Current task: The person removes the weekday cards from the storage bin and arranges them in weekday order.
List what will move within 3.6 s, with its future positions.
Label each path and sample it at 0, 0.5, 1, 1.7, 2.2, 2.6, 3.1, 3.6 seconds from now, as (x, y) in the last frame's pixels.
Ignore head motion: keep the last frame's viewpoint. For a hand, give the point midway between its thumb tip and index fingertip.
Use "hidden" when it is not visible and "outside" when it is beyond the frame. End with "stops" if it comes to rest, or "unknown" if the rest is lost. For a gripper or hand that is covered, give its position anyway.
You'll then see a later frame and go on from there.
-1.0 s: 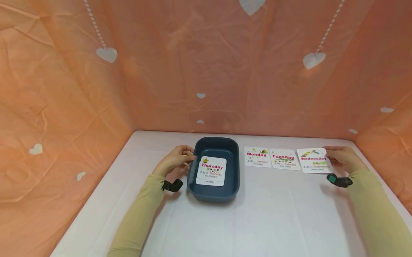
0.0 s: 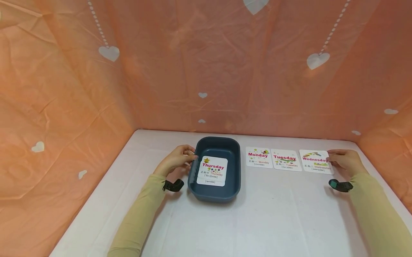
right hand: (325, 155) (323, 156) (322, 156) (321, 158) (323, 152) (316, 143) (296, 134) unknown

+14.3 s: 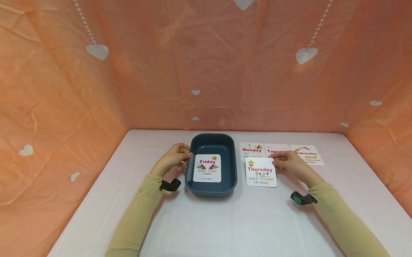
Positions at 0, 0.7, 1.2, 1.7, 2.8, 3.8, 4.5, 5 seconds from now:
Thursday flashcard: (261, 172) (258, 175) (257, 175) (257, 176) (252, 177) stops
right hand: (269, 161) (265, 166) (265, 166) (264, 167) (264, 161) (216, 142) (207, 147) (208, 150)

